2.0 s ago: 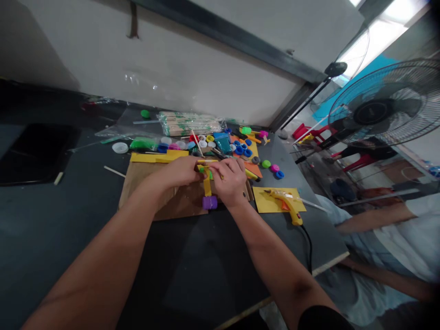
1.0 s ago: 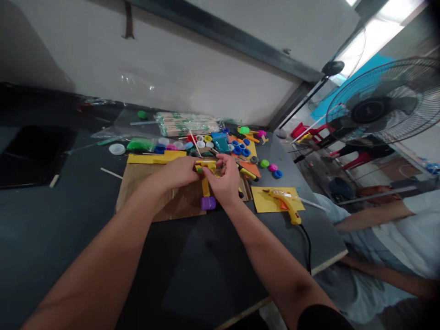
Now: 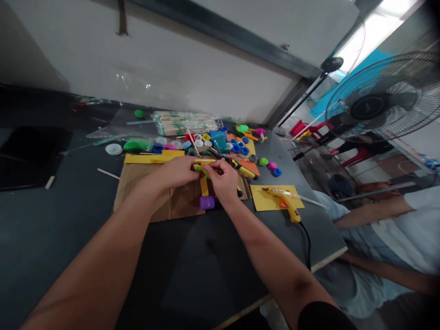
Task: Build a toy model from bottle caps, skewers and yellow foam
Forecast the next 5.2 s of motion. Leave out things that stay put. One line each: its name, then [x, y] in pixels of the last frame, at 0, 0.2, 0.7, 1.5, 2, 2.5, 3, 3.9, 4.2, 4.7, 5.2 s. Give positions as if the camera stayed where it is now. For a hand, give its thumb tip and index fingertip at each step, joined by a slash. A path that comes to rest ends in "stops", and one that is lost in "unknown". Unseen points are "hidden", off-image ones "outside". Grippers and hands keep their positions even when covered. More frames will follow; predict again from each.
toy scooter of bottle caps and yellow foam: [204, 183] [204, 184] [204, 184] [204, 184] [204, 184] [201, 184] [203, 181] [199, 192] [199, 192] [187, 187] [188, 186]
yellow hot glue gun: [285, 200] [285, 200] [285, 200] [285, 200] [285, 200] [285, 200] [285, 200] [282, 198] [304, 196] [243, 187] [214, 193]
left hand: [201, 175]/[205, 173] [201, 175]/[205, 172] [203, 174]/[205, 173] [204, 174]/[204, 172] [203, 173]/[203, 171] [200, 174]/[203, 168] [200, 176]/[206, 167] [187, 197]/[186, 177] [189, 194]/[192, 180] [181, 194]/[174, 183] [177, 194]/[173, 184]
right hand: [205, 166]/[207, 168] [205, 166]/[207, 168] [205, 166]/[208, 168] [206, 164]/[207, 162] [206, 164]/[207, 162] [206, 164]/[205, 160] [231, 169]/[229, 169] [282, 206]/[287, 209] [297, 209]/[295, 205] [240, 200]/[232, 196] [206, 196]/[204, 212]

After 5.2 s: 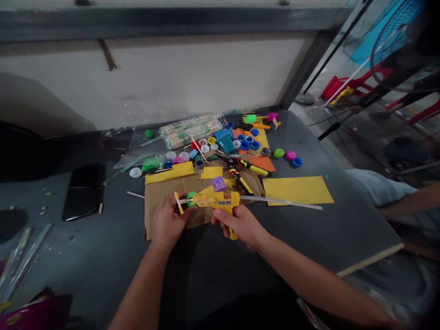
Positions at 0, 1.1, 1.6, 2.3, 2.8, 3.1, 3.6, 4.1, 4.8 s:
yellow hot glue gun: [221, 204] [220, 204] [221, 203] [222, 203] [222, 202] [223, 201] [222, 202] [225, 201] [329, 191]
right hand: [213, 211]/[214, 223] [210, 213]/[218, 224] [212, 212]/[220, 224] [215, 213]/[214, 207] [214, 212]/[211, 206] [215, 211]/[213, 209] [215, 210]/[212, 206] [221, 209]/[219, 211] [325, 197]/[322, 194]

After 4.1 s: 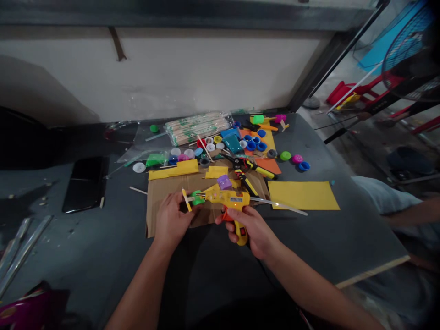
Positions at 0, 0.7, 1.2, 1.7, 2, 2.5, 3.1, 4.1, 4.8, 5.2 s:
toy scooter of bottle caps and yellow foam: [206, 192] [205, 190] [195, 191] [198, 193] [199, 192] [201, 194] [202, 197] [205, 203] stops
yellow hot glue gun: [231, 202] [338, 197] [322, 193] [319, 197] stops
small yellow foam strip: hidden hidden hidden hidden hidden [226, 179] [229, 175] [195, 193] stops
left hand: [196, 204]/[191, 194] [198, 201]/[190, 191] [188, 202]/[180, 192] [190, 203]/[184, 193] [190, 203]/[184, 193] [190, 203]/[184, 194] [190, 202]/[189, 189] [199, 204]/[192, 187] [199, 201]/[195, 189] [198, 200]/[196, 190]
right hand: [227, 210]/[224, 212] [335, 204]/[331, 200] [318, 198]/[322, 207] [240, 179]/[238, 180] [232, 176]/[230, 177] [232, 177]/[230, 176] [228, 172]/[227, 172] [198, 191]/[204, 181] stops

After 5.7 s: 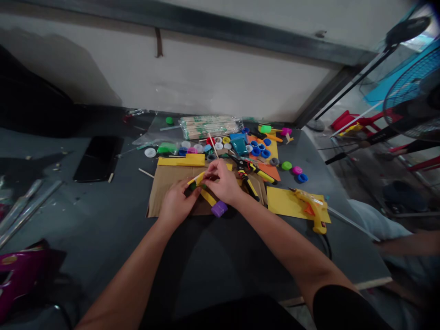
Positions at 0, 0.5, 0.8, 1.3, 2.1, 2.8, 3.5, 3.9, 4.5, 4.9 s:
left hand: [199, 188]/[199, 181] [198, 187]/[197, 185] [199, 187]/[199, 183] [199, 187]/[199, 183] [201, 179]/[200, 171] [200, 185]/[200, 180] [203, 185]/[202, 174] [204, 185]/[202, 173] [204, 185]/[203, 172] [199, 180]/[198, 169]
right hand: [203, 181]/[209, 171] [200, 183]/[204, 171] [197, 184]/[200, 173] [196, 182]/[200, 180] [200, 181]/[200, 176] [206, 182]/[207, 182] [204, 181]/[207, 181] [201, 179]/[206, 180] [201, 179]/[204, 176] [205, 177]/[206, 173]

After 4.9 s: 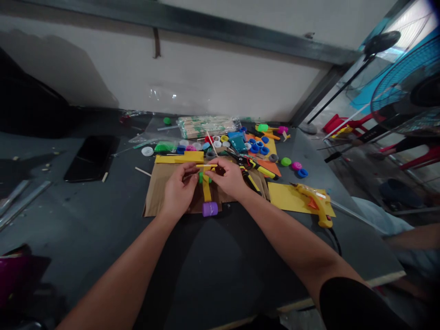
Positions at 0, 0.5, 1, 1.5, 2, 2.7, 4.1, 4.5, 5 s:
right hand: [205, 172]/[206, 168] [205, 177]/[204, 168] [206, 178]/[206, 163] [205, 176]/[205, 164] [208, 180]/[205, 165] [205, 176]/[205, 168] [207, 181]/[207, 166] stops

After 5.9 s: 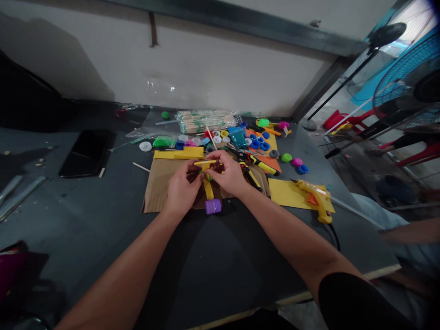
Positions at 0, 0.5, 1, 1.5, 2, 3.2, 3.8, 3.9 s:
toy scooter of bottle caps and yellow foam: [208, 186] [209, 187] [209, 186] [208, 182] [206, 172] stops
small yellow foam strip: [206, 167] [207, 168] [206, 170] [209, 167] [215, 160] stops
left hand: [203, 174]/[201, 164] [200, 173]/[199, 162] [200, 174]/[199, 163] [188, 165]/[189, 159] [203, 186]/[201, 172] [195, 185]/[196, 164] stops
right hand: [206, 171]/[207, 159] [207, 175]/[207, 158] [211, 175]/[207, 158] [210, 173]/[211, 153] [217, 163]/[225, 145] [216, 192]/[208, 172] stops

